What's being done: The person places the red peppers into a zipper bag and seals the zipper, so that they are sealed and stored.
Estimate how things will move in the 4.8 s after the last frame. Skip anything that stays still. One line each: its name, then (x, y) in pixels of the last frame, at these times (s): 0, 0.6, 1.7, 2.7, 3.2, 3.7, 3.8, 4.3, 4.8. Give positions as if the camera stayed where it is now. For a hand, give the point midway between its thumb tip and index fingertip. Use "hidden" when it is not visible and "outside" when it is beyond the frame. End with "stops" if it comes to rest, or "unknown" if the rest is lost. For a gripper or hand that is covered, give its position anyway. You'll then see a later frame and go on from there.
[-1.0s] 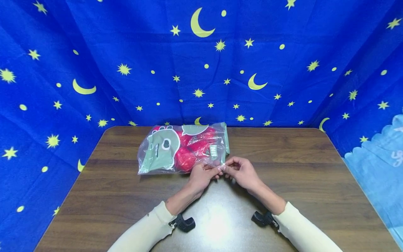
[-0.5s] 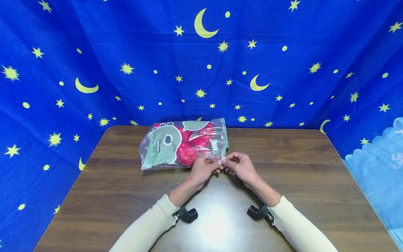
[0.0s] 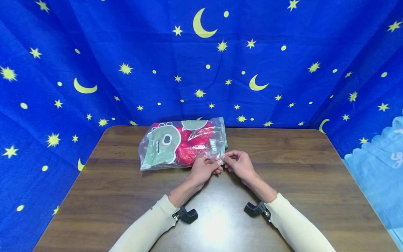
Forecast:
clear zipper bag of red peppers: (184, 143) (184, 144) (187, 145) (193, 147) (195, 147) (195, 148) (195, 147) (199, 149) (212, 153)
left hand: (219, 161) (219, 162) (222, 168) (230, 180) (230, 180) (230, 179) (230, 179) (232, 189) (217, 203)
right hand: (221, 158) (221, 150) (225, 136) (232, 124) (232, 125) (232, 135) (232, 136) (239, 143) (253, 144)

